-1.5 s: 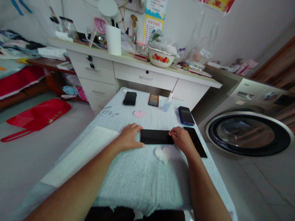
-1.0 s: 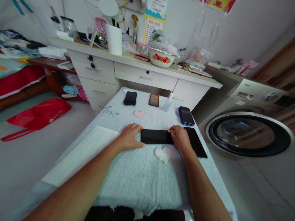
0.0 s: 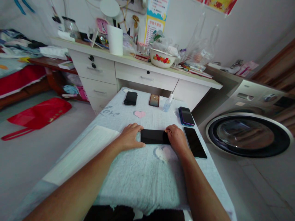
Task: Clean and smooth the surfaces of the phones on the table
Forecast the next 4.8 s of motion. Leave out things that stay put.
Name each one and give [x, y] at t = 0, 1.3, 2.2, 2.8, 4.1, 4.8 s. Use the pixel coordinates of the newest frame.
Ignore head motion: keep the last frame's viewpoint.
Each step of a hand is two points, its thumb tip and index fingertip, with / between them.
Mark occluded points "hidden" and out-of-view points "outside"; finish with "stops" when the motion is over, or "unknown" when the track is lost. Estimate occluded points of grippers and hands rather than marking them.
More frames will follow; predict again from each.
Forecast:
right hand: [169, 131]/[165, 132] [161, 130]/[158, 132] [158, 130]/[155, 132] [159, 130]/[155, 132] [156, 131]/[153, 132] [153, 131]/[150, 132]

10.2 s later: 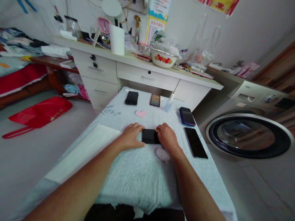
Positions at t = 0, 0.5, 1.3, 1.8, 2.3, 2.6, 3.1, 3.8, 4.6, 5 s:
right hand: [159, 129]/[156, 131] [157, 130]/[154, 131] [159, 130]/[156, 131] [161, 129]/[158, 131] [157, 130]/[155, 131] [155, 130]/[153, 131] [151, 130]/[149, 131] [147, 130]/[144, 131] [145, 134]/[141, 135] [145, 130]/[141, 131]

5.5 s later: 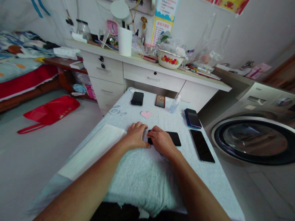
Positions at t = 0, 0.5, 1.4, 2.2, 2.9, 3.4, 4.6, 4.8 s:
right hand: [152, 136]/[147, 139] [151, 138]/[147, 141] [151, 137]/[147, 138] [152, 145]/[146, 148] [152, 147]/[147, 149] [156, 145]/[150, 147] [159, 137]/[153, 137] [161, 134]/[158, 135]

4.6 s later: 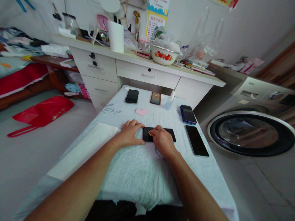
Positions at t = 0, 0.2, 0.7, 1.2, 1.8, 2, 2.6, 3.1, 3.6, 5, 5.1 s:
right hand: [153, 134]/[148, 134] [156, 131]/[153, 132] [153, 134]/[151, 139] [148, 137]/[143, 139] [152, 130]/[150, 132] [150, 131]/[146, 133] [146, 135]/[142, 135] [151, 129]/[149, 130] [153, 129]/[151, 131] [159, 129]/[156, 132] [161, 129]/[157, 131]

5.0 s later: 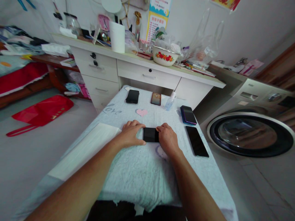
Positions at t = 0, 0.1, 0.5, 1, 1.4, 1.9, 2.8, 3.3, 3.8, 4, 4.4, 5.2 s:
right hand: [160, 130]/[156, 132] [161, 130]/[158, 132] [160, 130]/[157, 133] [152, 136]/[147, 138] [150, 137]/[144, 138] [158, 131]/[154, 131] [157, 133]/[153, 135] [153, 139]/[147, 141] [159, 134]/[154, 134] [161, 132]/[157, 133] [158, 131]/[154, 132] [159, 131]/[155, 131]

